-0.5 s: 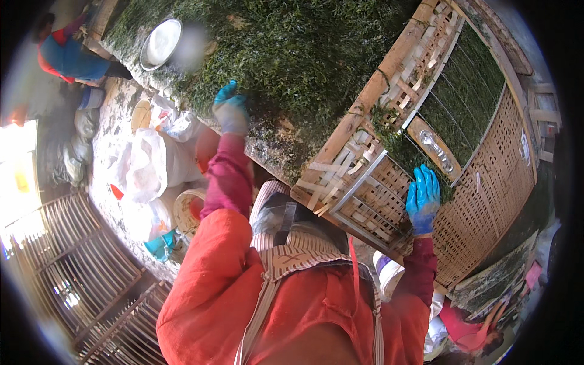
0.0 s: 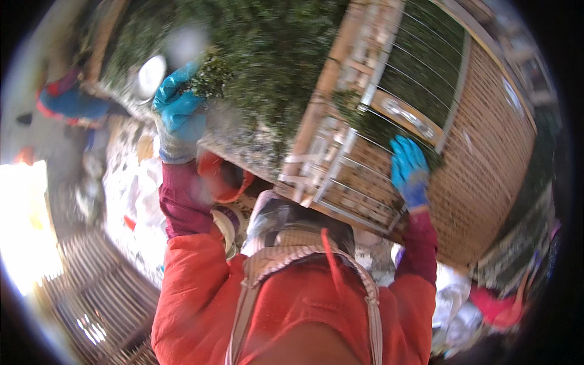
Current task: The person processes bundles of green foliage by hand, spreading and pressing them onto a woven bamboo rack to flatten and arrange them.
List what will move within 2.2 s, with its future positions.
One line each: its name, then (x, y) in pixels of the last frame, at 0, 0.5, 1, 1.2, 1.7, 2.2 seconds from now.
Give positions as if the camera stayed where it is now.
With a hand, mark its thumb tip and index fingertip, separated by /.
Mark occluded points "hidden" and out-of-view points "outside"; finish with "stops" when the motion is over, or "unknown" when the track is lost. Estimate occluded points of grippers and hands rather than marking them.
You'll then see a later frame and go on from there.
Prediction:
small handful of green foliage: (208, 75) (347, 104) (348, 105) (350, 118) hidden hidden
long bunch of green foliage: (381, 129) (381, 129) (384, 135) (397, 141) (399, 138) (394, 140)
left hand: (197, 98)/(192, 78) (346, 119)/(356, 103) (346, 128)/(355, 94) (338, 119)/(348, 94) (411, 178)/(419, 170) (374, 153)/(376, 129)
right hand: (397, 158)/(395, 141) (416, 172)/(420, 159) (388, 153)/(392, 139) (363, 142)/(367, 125) (374, 147)/(368, 134) (409, 165)/(415, 154)

